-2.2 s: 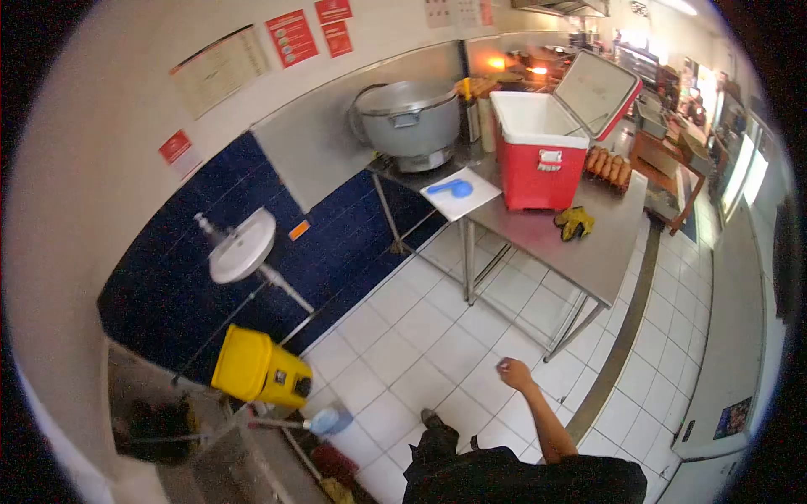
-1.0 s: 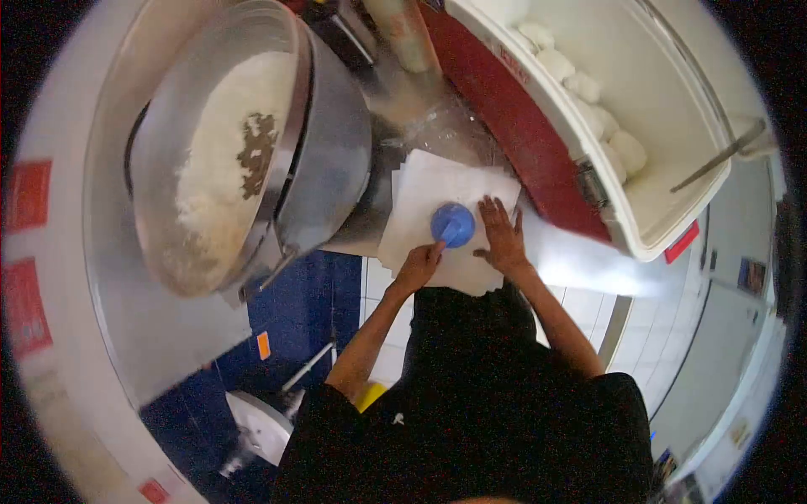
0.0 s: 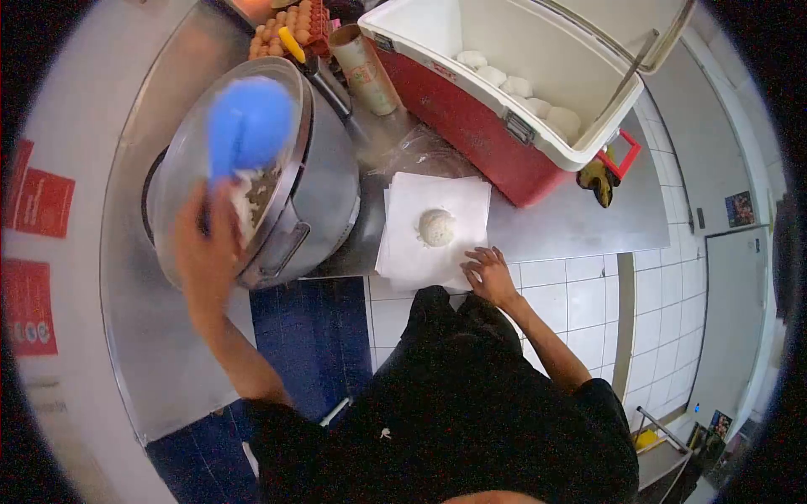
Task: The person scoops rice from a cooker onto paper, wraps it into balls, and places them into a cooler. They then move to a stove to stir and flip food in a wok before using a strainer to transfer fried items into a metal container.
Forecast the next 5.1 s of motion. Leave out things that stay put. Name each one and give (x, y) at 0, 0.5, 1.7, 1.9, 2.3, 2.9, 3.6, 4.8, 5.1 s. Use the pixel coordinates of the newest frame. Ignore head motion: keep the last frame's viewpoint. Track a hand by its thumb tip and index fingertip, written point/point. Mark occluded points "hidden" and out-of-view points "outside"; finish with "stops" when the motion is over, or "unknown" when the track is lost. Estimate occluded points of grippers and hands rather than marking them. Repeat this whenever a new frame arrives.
blue plastic rice scoop: (246, 129) (266, 162) stops
rice ball in white paper: (436, 228) (436, 231) (444, 214) (442, 216) (438, 229) (436, 230) (438, 225) (507, 162) (523, 59)
left hand: (232, 186)/(235, 191) (418, 262)/(412, 247) (445, 217)/(424, 189) (450, 219)/(423, 187) (415, 232)/(418, 222) (414, 233)/(414, 231) (419, 228)/(419, 212) (499, 174)/(477, 144) (523, 156)/(483, 110)
right hand: (468, 272)/(465, 265) (469, 258)/(467, 257) (470, 226)/(468, 204) (448, 191)/(450, 182) (468, 240)/(462, 234) (457, 228)/(465, 214) (457, 228)/(458, 221) (504, 155)/(533, 109) (511, 57)/(521, 45)

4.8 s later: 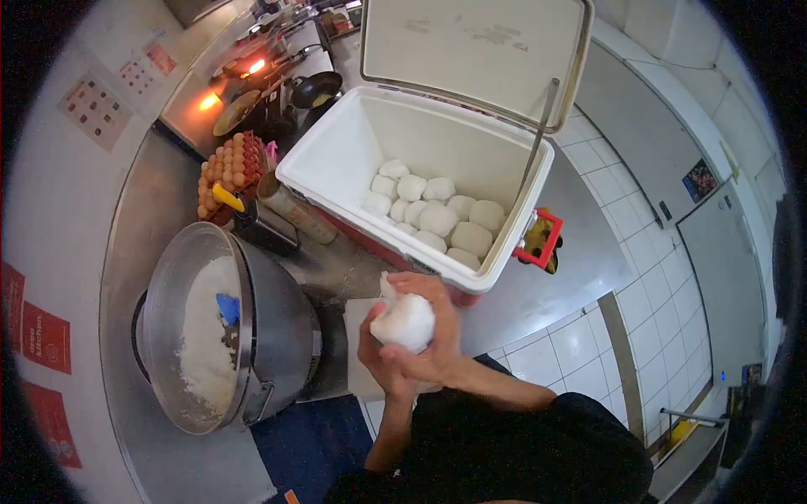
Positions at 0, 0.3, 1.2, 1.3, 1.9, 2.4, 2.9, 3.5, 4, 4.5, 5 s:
blue plastic rice scoop: (228, 309) (228, 309) (241, 308) (234, 310) (211, 274) (301, 315) (306, 317) (212, 379) (389, 344) (397, 343) (220, 339)
rice ball in white paper: (405, 321) (416, 183) hidden hidden hidden hidden hidden hidden hidden hidden hidden
left hand: (394, 341)/(379, 306) (408, 325)/(370, 285) (241, 307)/(236, 298) (235, 304)/(227, 294) (187, 272)/(189, 268) (261, 302)/(266, 297) (244, 312)/(251, 309) (204, 365)/(223, 370) (402, 353)/(375, 342) (398, 358)/(384, 346) (267, 378)/(247, 363)
right hand: (383, 339)/(404, 284) (397, 200)/(409, 176) (442, 177)/(434, 160) (391, 184)/(392, 164) (414, 362)/(411, 345) (420, 359)/(413, 342) (420, 357)/(413, 344) (425, 388)/(411, 366) (429, 389)/(422, 376) (428, 384)/(421, 376) (425, 373)/(420, 369)

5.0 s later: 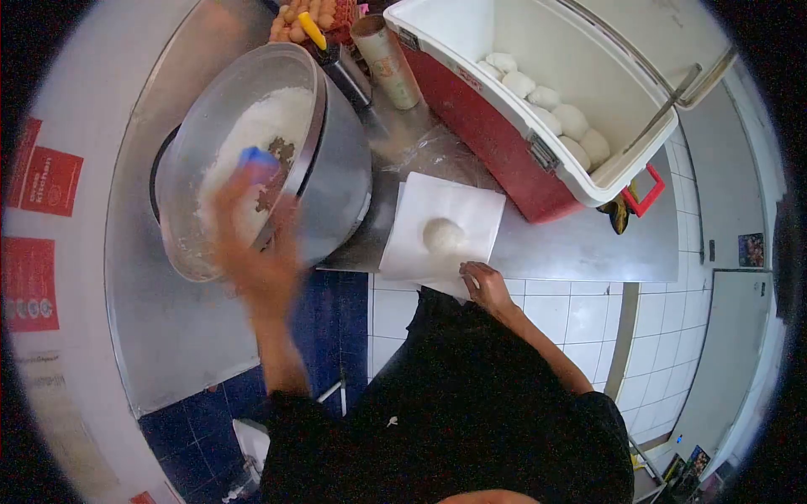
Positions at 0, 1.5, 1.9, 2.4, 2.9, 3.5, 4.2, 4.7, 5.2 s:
blue plastic rice scoop: (257, 160) (257, 160) (257, 160) (257, 160) (257, 160) (257, 160) (257, 160) (258, 186) (264, 176)
rice ball in white paper: (443, 237) (439, 241) (434, 245) (446, 233) (430, 233) (539, 179) hidden hidden (550, 107)
left hand: (312, 217)/(292, 191) (414, 255)/(417, 245) (416, 253)/(423, 242) (440, 220)/(438, 212) (427, 239)/(421, 224) (502, 217)/(501, 178) (230, 158)/(226, 132) (263, 169)/(255, 165) (248, 209)/(256, 199)
right hand: (468, 277)/(465, 270) (473, 253)/(465, 244) (468, 253)/(461, 242) (468, 239)/(474, 225) (451, 229)/(456, 226) (495, 207)/(555, 150) (483, 110)/(482, 100) (514, 88)/(510, 73) (543, 105)/(545, 95)

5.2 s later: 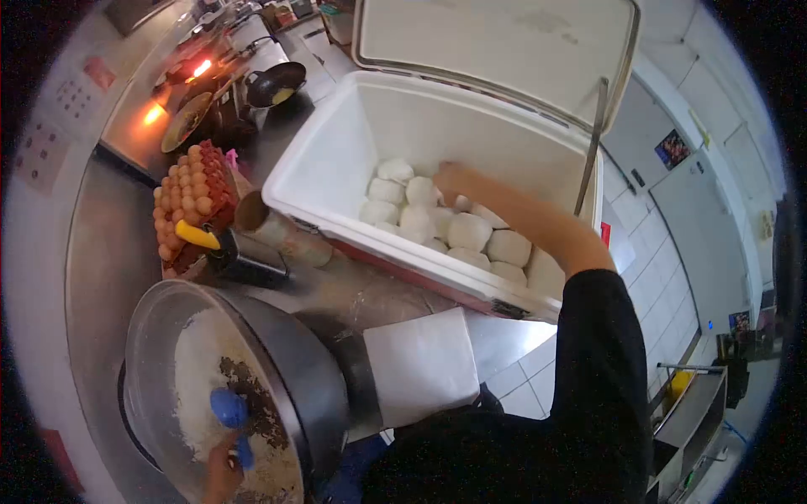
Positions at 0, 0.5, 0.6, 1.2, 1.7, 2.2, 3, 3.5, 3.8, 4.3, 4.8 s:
blue plastic rice scoop: (232, 416) hidden hidden hidden hidden hidden (252, 422) (252, 422) (252, 422) (205, 400) (219, 448)
left hand: (239, 453)/(239, 440) (270, 322)/(273, 300) (392, 232)/(397, 212) (399, 207)/(380, 192) (416, 220)/(400, 204) (428, 215)/(411, 207) (411, 189)/(388, 170) (398, 161)/(388, 159) (210, 363)/(202, 360) (216, 420)/(201, 391) (209, 450)/(211, 444)
right hand: (450, 202)/(445, 187) (459, 214)/(446, 197) (460, 215)/(447, 198) (431, 200)/(420, 188) (445, 209)/(434, 195) (455, 208)/(436, 190) (439, 203)/(435, 187) (410, 153)/(401, 151) (517, 232)/(486, 214) (396, 389)/(389, 372) (397, 387)/(388, 371)

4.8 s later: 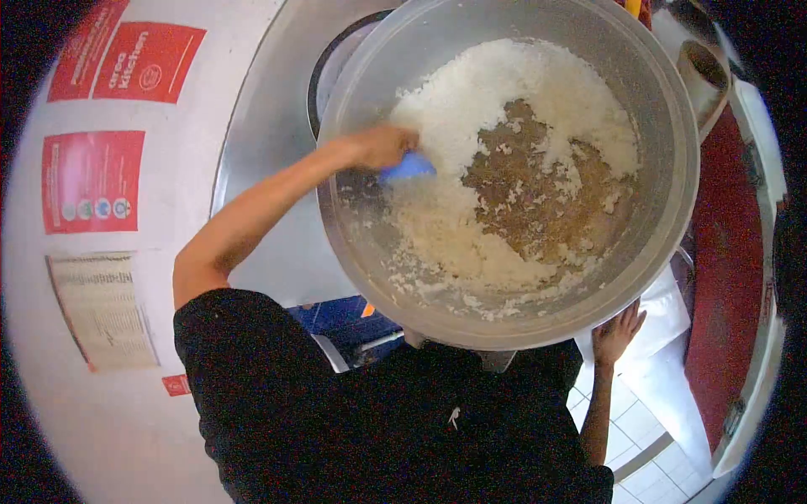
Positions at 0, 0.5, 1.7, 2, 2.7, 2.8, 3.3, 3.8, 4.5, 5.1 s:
blue plastic rice scoop: (406, 165) (475, 259) (585, 313) (586, 294) (592, 292) (547, 238) (511, 122) stops
rice ball in white paper: hidden hidden hidden hidden (593, 373) (593, 373) (590, 350) (590, 338) (589, 348) (587, 334)
left hand: (401, 159)/(408, 156) (479, 234)/(486, 239) (592, 365)/(597, 338) (596, 350)/(606, 321) (579, 402)/(588, 377) (532, 456)/(528, 433) (557, 354)/(567, 340) (587, 321)/(589, 313) (576, 324)/(584, 322) (569, 316)/(579, 308)
right hand: (608, 310)/(621, 293) (598, 313)/(612, 297) (558, 377)/(569, 363) (561, 379)/(568, 366) (563, 387)/(571, 378) (563, 387)/(570, 378) (584, 385)/(586, 381) (624, 345)/(633, 344) (605, 373)/(606, 368) (597, 355)/(610, 351)

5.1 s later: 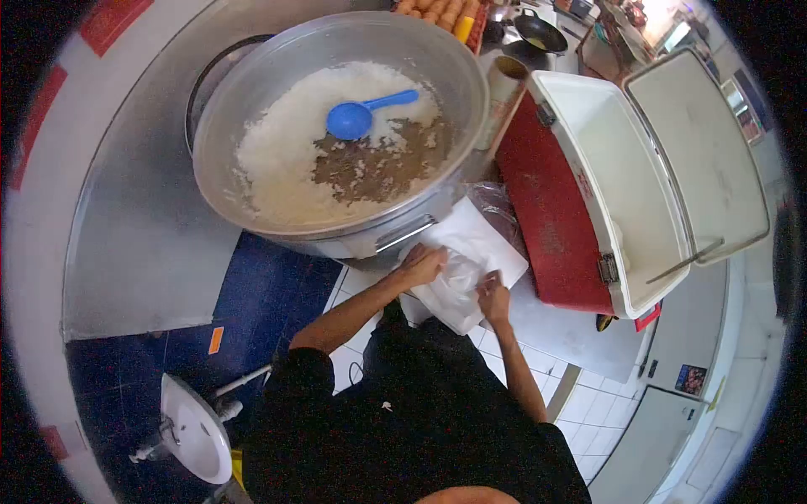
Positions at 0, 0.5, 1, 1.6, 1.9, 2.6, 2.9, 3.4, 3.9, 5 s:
blue plastic rice scoop: (359, 116) (359, 116) (359, 116) (359, 116) (359, 116) (359, 116) (365, 131) (310, 147) (260, 164) (377, 215)
rice ball in white paper: (460, 276) (467, 277) (459, 273) (576, 251) (638, 200) hidden hidden hidden hidden hidden
left hand: (438, 267)/(443, 257) (465, 251)/(462, 247) (444, 280)/(451, 262) (563, 258)/(558, 230) (611, 270)/(596, 212) (357, 117)/(363, 104) (391, 112)/(399, 100) (295, 141)/(319, 120) (261, 148)/(269, 145) (389, 186)/(390, 193)
right hand: (478, 289)/(487, 279) (477, 289)/(488, 274) (470, 281)/(481, 275) (591, 258)/(601, 229) (645, 184)/(635, 177) (532, 136)/(535, 139) (569, 142)/(564, 145) (584, 150)/(575, 156) (567, 157)/(573, 147) (566, 171)/(578, 158)

